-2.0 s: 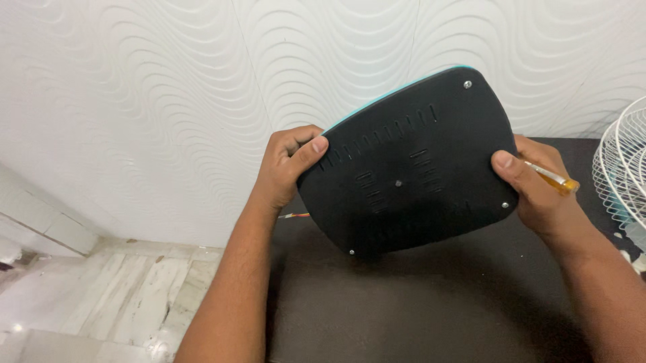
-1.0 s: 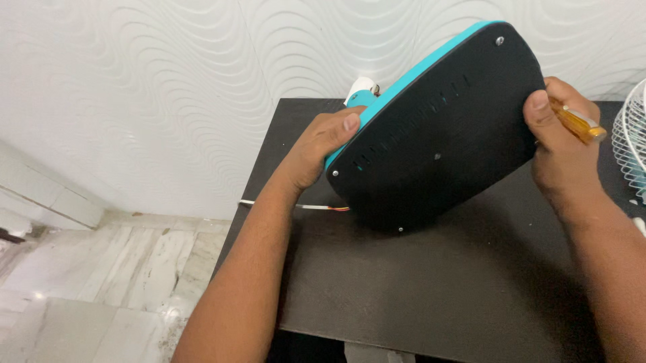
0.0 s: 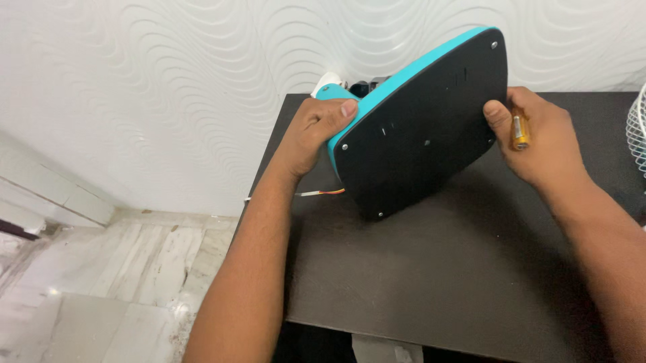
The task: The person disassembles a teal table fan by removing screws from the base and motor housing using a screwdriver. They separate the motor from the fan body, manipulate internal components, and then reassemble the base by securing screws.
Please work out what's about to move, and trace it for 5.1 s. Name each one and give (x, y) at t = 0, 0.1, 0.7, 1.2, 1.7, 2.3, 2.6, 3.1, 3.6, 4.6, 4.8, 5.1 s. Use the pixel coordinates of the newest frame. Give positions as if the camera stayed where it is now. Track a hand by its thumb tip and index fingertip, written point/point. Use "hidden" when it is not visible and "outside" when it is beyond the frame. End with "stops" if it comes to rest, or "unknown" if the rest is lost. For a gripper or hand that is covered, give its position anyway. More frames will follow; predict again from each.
teal fan body with black base plate: (418, 123) (416, 124) (418, 122) (418, 123) (417, 119) (406, 115) (405, 111) (411, 112) (410, 113) (407, 112) (406, 110) (407, 105)
yellow-handled screwdriver: (519, 129) (513, 131) (506, 133) (512, 130) (548, 110) (435, 184) (370, 186) (401, 171) (385, 177) (393, 181) (394, 181) (397, 170)
small silver screw: (344, 147) (344, 147) (344, 147) (344, 147) (344, 147) (344, 147) (344, 147) (344, 147) (341, 137) (336, 135) stops
left hand: (351, 104)/(340, 142) (350, 103)/(351, 137) (350, 135)/(378, 83) (372, 174)/(382, 75) (368, 153)/(380, 74) (334, 107)/(373, 78) (333, 87)/(375, 90) (334, 83)/(376, 111) (335, 82)/(378, 106) (328, 83)/(373, 102) (327, 81)/(373, 111) (325, 77)/(375, 105)
right hand: (482, 103)/(497, 109) (478, 105)/(494, 115) (479, 106)/(496, 129) (479, 110)/(494, 144) (510, 98)/(555, 60) (405, 185)/(418, 167) (363, 212)/(350, 182) (418, 168)/(378, 159) (388, 172)/(365, 164) (378, 169)/(379, 159) (378, 168)/(378, 167) (381, 149)/(392, 175)

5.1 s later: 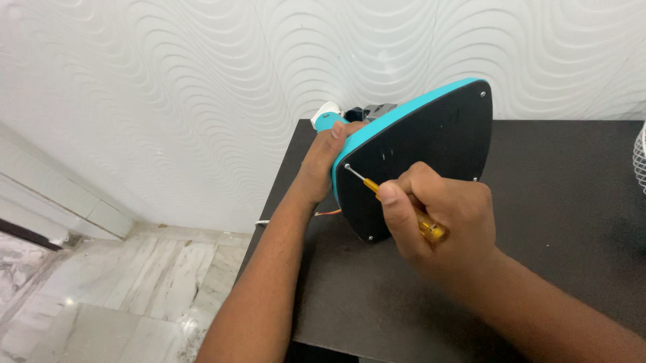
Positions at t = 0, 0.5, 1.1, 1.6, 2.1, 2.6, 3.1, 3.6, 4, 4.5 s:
teal fan body with black base plate: (412, 143) (411, 146) (413, 144) (423, 146) (432, 143) stops
yellow-handled screwdriver: (402, 206) (393, 208) (396, 208) (415, 201) (454, 197) (449, 201) (447, 207) (443, 197) (450, 204) (442, 212)
small silver screw: (347, 165) (343, 165) (350, 164) (360, 168) (378, 174) (382, 175) stops
left hand: (336, 122)/(382, 141) (340, 121)/(377, 131) (341, 121)/(381, 133) (357, 125)/(396, 127) (378, 128)/(398, 157) (379, 130)/(391, 164) (379, 129)/(390, 167) (378, 131)/(389, 168) (379, 129)/(392, 164) (384, 133)/(394, 163)
right hand: (386, 188)/(397, 210) (370, 207)/(374, 193) (368, 213)/(375, 186) (407, 194)/(395, 179) (433, 186)/(439, 203) (426, 204)/(440, 201) (440, 191)/(443, 195) (473, 178)/(455, 187) (439, 200)/(447, 199) (429, 214)/(440, 196)

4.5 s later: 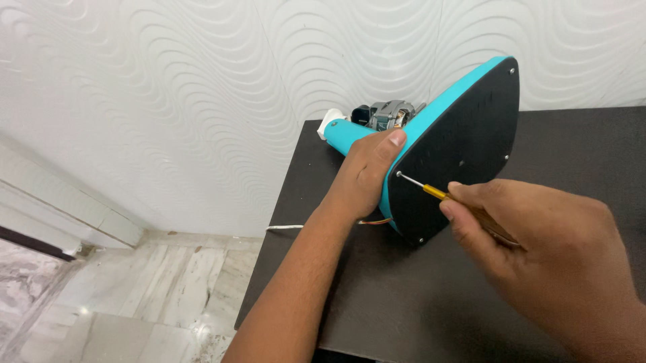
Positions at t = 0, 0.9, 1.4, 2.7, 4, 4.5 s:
yellow-handled screwdriver: (460, 209) (478, 200) (482, 203) (483, 210) (473, 215) (516, 217)
right hand: (447, 212)/(458, 193) (494, 181)/(475, 196) (470, 206)/(468, 192) (462, 200)/(462, 199) (436, 212)/(433, 195) (486, 201)/(485, 200)

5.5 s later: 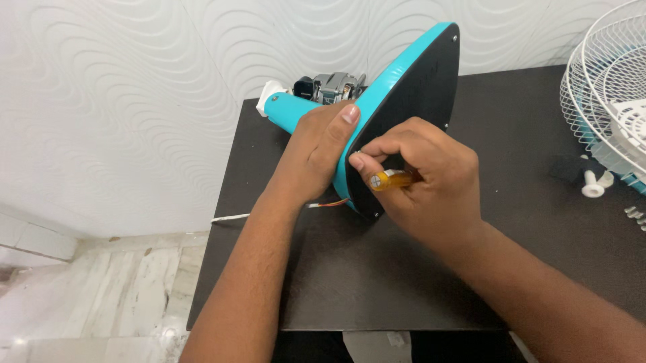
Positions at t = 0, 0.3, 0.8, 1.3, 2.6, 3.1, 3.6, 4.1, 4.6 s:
teal fan body with black base plate: (396, 98) (400, 97) (402, 99) (404, 97) (403, 95) (406, 97) (406, 98) (405, 100) (412, 92)
left hand: (350, 105)/(346, 137) (349, 103)/(347, 136) (352, 104)/(345, 135) (352, 104)/(343, 135) (351, 103)/(347, 135) (355, 107)/(350, 136) (355, 107)/(352, 137) (354, 108)/(351, 138) (357, 105)/(359, 131)

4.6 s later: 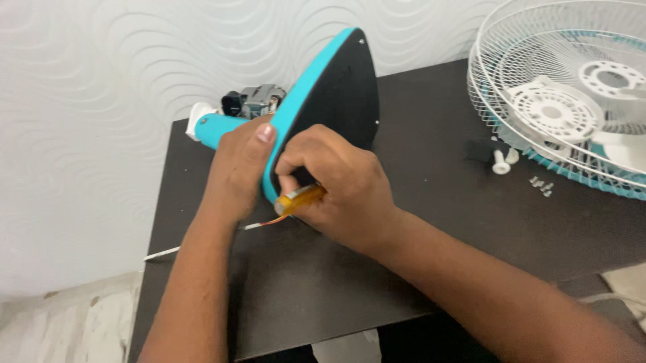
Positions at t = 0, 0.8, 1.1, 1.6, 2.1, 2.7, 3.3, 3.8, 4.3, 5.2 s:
teal fan body with black base plate: (319, 106) (331, 90) (313, 122) (313, 133) (309, 133) (323, 121) (317, 120) (321, 119) (315, 110) (306, 117)
yellow-handled screwdriver: (302, 198) (332, 178) (424, 115) (393, 168) (382, 184) (408, 189) stops
small silver screw: hidden hidden hidden hidden hidden (529, 216) (558, 220) (582, 224) (592, 218) (589, 206)
left hand: (266, 125)/(279, 148) (257, 122)/(280, 123) (257, 122)/(281, 128) (258, 119)/(274, 142) (258, 116)/(274, 143) (254, 108)/(264, 139) (239, 110)/(249, 140) (245, 110)/(260, 133) (243, 125)/(255, 134) (233, 138)/(241, 137)
right hand: (276, 185)/(289, 168) (313, 145)/(307, 126) (403, 93)/(394, 90) (379, 166)/(387, 172) (392, 153)/(391, 156) (550, 236)/(535, 213) (589, 231)/(589, 203) (590, 233)/(571, 200) (581, 285)/(585, 248) (582, 268)/(578, 220)

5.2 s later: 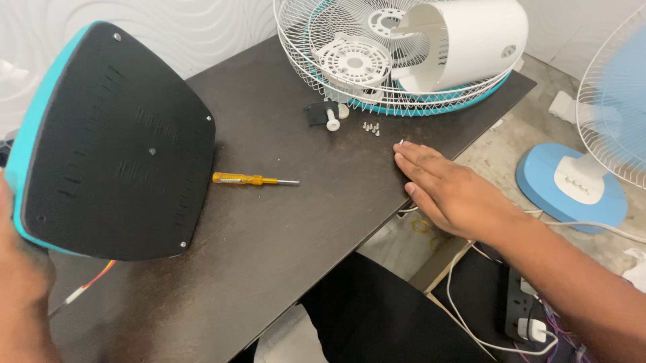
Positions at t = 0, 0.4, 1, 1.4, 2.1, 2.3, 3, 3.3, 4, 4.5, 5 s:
teal fan body with black base plate: (116, 144) (129, 147) (109, 159) (69, 182) (108, 173) (104, 169) (113, 160) (109, 164) (111, 165) stops
yellow-handled screwdriver: (254, 180) (254, 180) (254, 180) (248, 197) (233, 204) (233, 234) (222, 263) (218, 265) (219, 275) (221, 276) (220, 265)
left hand: (22, 201)/(44, 193) (42, 203)/(34, 182) (6, 177)/(64, 188) outside (175, 271)/(73, 252) (146, 251)/(93, 243) (152, 243)/(138, 229) (152, 244)/(132, 235) stops
right hand: (412, 193)/(397, 156) (411, 178)/(398, 145) (349, 234)/(334, 192) (274, 219)/(261, 180) (226, 211)/(233, 205) (237, 245)/(239, 238) (245, 256)/(226, 267) (235, 255)/(213, 266) (234, 276)/(217, 281) (234, 277)/(218, 276) (230, 266)/(217, 266)

